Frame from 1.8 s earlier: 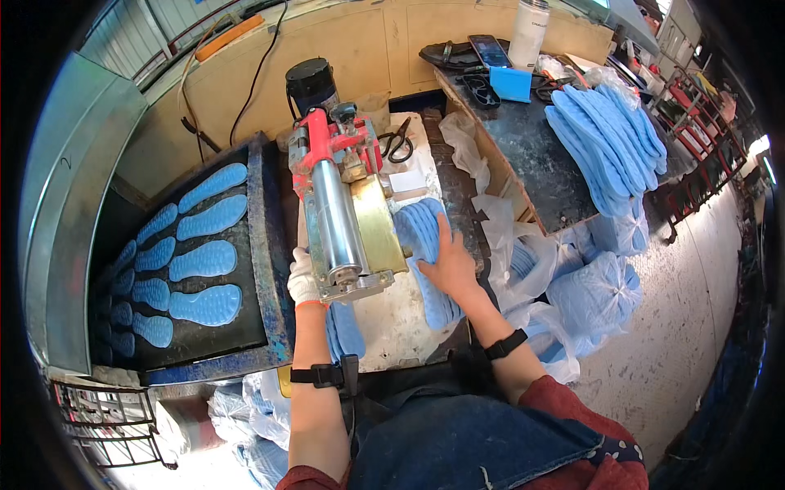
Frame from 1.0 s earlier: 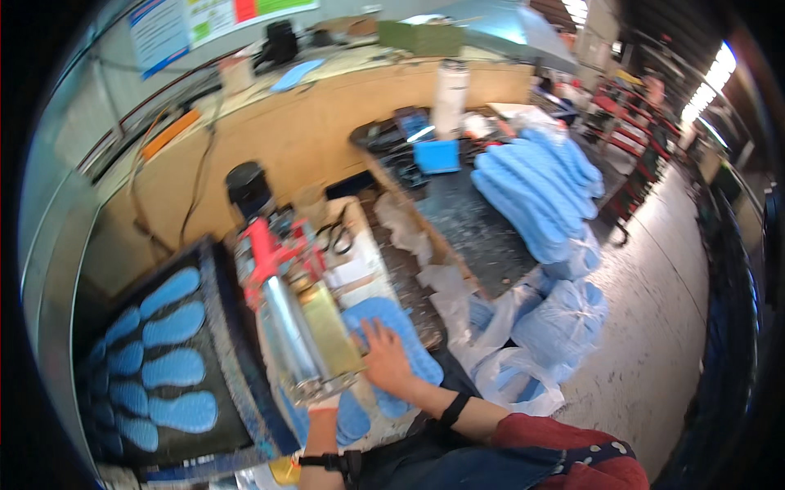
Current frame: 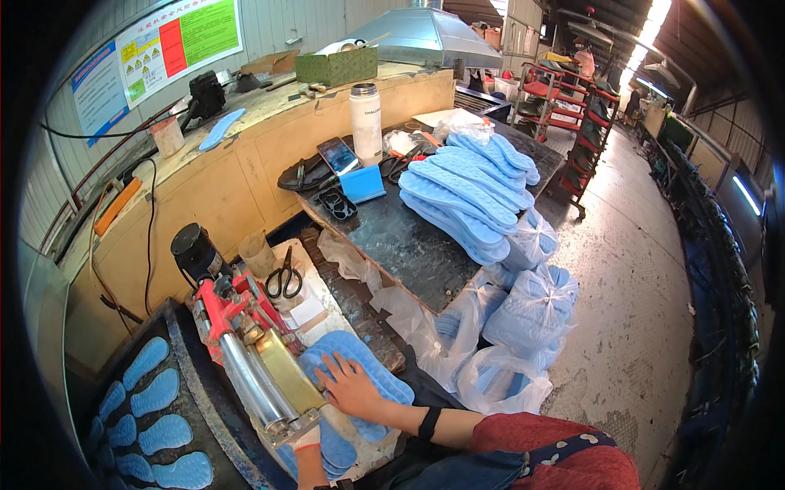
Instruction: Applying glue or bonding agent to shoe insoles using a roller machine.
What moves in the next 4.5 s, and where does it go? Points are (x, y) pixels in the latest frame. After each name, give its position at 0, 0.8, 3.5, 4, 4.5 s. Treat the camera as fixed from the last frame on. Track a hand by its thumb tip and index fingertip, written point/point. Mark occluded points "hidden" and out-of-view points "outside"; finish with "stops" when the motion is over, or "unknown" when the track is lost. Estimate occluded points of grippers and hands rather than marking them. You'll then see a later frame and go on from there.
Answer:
blue textured insole: hidden hidden (346, 352) (366, 366) (325, 400)
left hand: (294, 408)/(291, 392) (292, 403)/(280, 390) (308, 392)/(283, 377) stops
right hand: (329, 393)/(317, 368) (350, 361)/(344, 345) (347, 383)/(337, 368) (364, 354)/(350, 333) (361, 406)/(323, 409)

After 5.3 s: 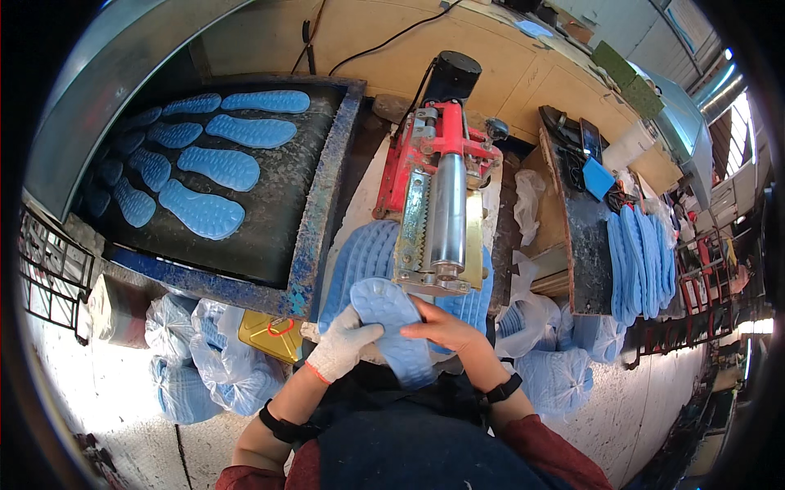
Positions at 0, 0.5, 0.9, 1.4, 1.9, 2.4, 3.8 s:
blue textured insole: (392, 328) (391, 188) (420, 186) (411, 231) (373, 268) (373, 222) (392, 218)
left hand: (377, 331)/(384, 297) (384, 201)/(393, 174) (392, 221)/(404, 183) (380, 243)/(412, 219) (356, 263)/(390, 232) (373, 236)/(369, 202) (394, 233)/(383, 225)
right hand: (407, 330)/(392, 300) (444, 299)/(449, 302) stops

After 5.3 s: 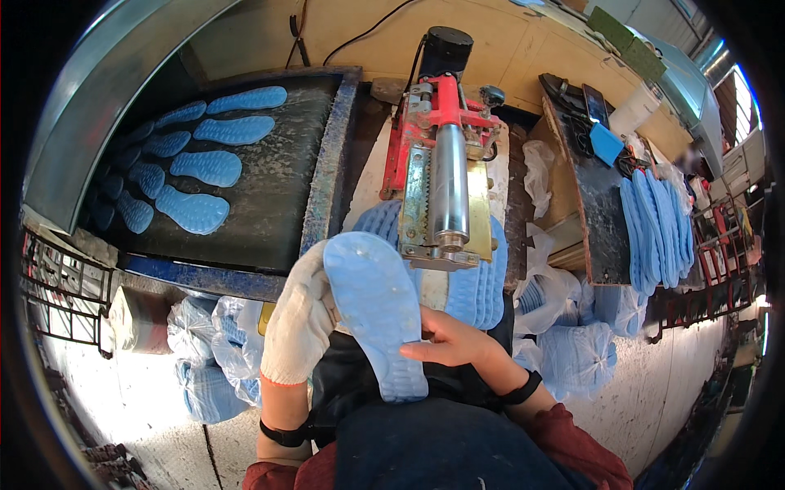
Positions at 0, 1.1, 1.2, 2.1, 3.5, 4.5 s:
blue textured insole: (378, 312) (455, 198) (439, 196) (368, 278) (261, 211) (261, 211)
blue textured insole: hidden hidden hidden hidden (383, 232) (403, 267)
left hand: (292, 282)/(326, 240) (326, 189)/(355, 142) (367, 173)/(377, 137) (337, 248)/(376, 243) (383, 244)/(380, 221) (408, 264)/(379, 233)
right hand: (402, 352)/(381, 312) (530, 244)/(531, 229) (513, 252)/(509, 245) (418, 267)/(426, 245) (477, 270)/(472, 270) (476, 270)/(474, 263)

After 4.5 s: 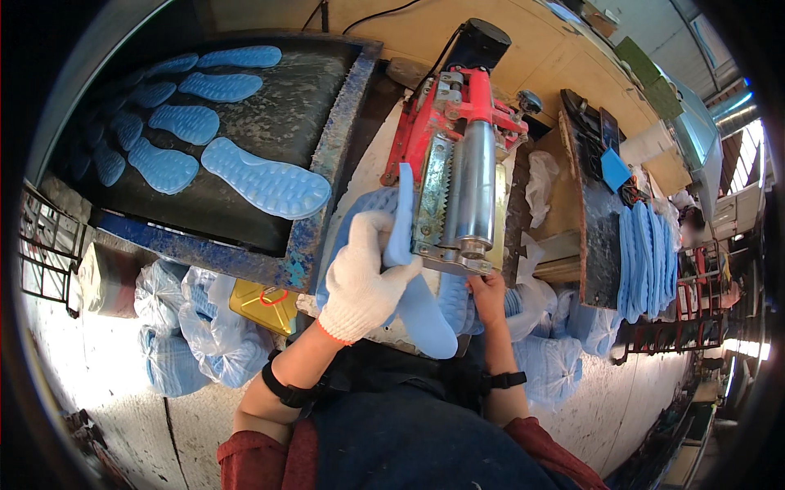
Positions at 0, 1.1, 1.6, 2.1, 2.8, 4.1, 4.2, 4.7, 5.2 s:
blue textured insole: (407, 263) (426, 315) (530, 266) (476, 190) (411, 212) (273, 131) (259, 130) stops
blue textured insole: hidden hidden hidden hidden hidden hidden hidden (401, 261) (410, 275)
left hand: (413, 261)/(386, 223) (311, 327)/(339, 279) (333, 315)/(351, 268) (400, 166)/(421, 114) (388, 192)/(403, 167) (274, 118)/(261, 120) (344, 205)/(341, 180) (392, 249)/(399, 238) (411, 281)/(402, 227)
right hand: (467, 272)/(465, 264) (456, 367)/(439, 329) (544, 272)/(551, 232) (518, 239)/(531, 207) (456, 271)/(468, 248) (464, 267)/(469, 251) (468, 267)/(469, 255) (458, 267)/(453, 264) (461, 269)/(457, 271)

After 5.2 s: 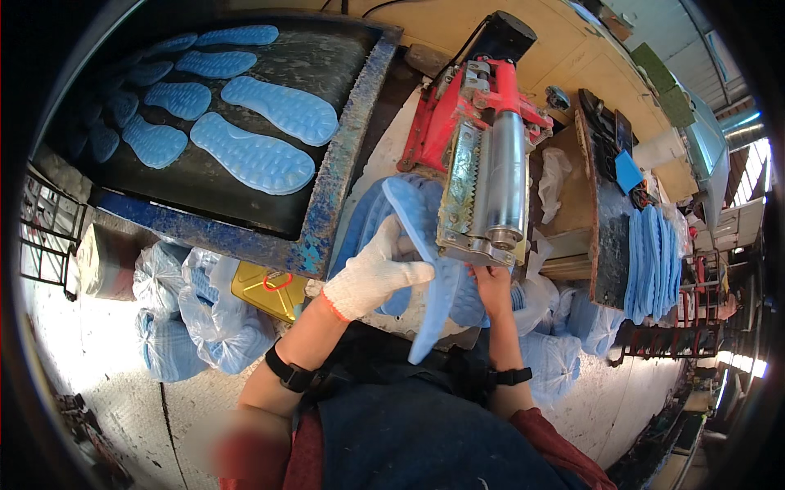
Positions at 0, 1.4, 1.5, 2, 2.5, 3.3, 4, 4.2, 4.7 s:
blue textured insole: (429, 263) (403, 296) (419, 287) (539, 225) (477, 182) (424, 193) (314, 67) (303, 72) (306, 64)
blue textured insole: hidden hidden hidden hidden hidden hidden (416, 260) (431, 270) (523, 247)
left hand: (432, 270)/(422, 214) (374, 297)/(377, 252) (366, 292)/(370, 253) (367, 270)/(374, 230) (425, 131)/(443, 87) (395, 182)/(419, 167) (293, 49)/(290, 49) (279, 52)/(277, 57) (272, 84)/(275, 71)
right hand: (473, 261)/(469, 263) (418, 305)/(413, 272) (437, 302)/(432, 270) (547, 243)/(557, 216) (525, 238)/(550, 209) (468, 264)/(471, 249) (423, 258)/(437, 240) (445, 270)/(449, 253) (519, 262)/(533, 236)

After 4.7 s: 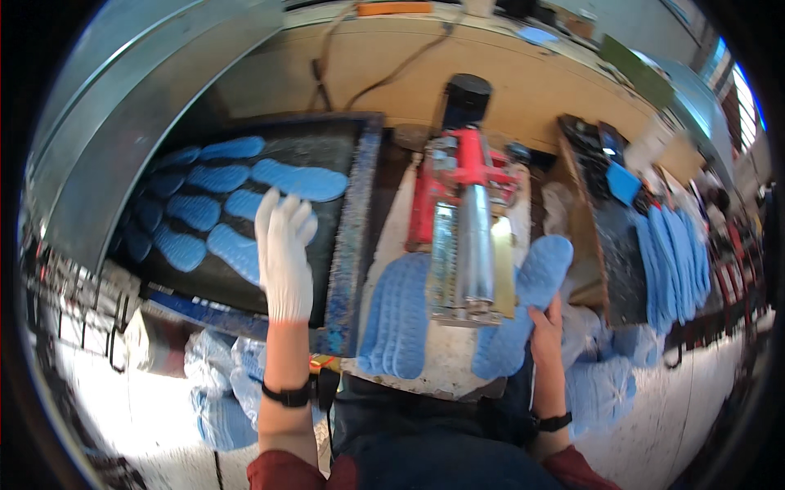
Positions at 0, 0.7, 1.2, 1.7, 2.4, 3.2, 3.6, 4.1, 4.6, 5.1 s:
blue textured insole: (530, 294) (476, 239) (465, 236) (412, 304) (306, 146) (297, 144) stops
stack of blue insoles: (500, 343) (500, 343) (500, 343) (500, 343) (500, 343) (499, 316) (493, 323) (484, 320) (484, 334) (484, 334)
left hand: (274, 211)/(276, 193) (386, 236)/(392, 188) (393, 208)/(401, 189) (387, 281)/(409, 278) (285, 131)/(299, 140) (410, 292)/(379, 264) (431, 291)/(396, 257) (423, 289)/(403, 282) (426, 302)/(411, 283) (438, 297)/(426, 265)
right hand: (530, 309)/(540, 280) (520, 269)/(523, 236) (514, 286)/(521, 262) (485, 310)/(493, 286) (488, 315)/(496, 296) (477, 314)/(516, 287) (466, 313)/(497, 279) (450, 305)/(465, 281) (459, 308)/(468, 288) (460, 308)/(476, 287)

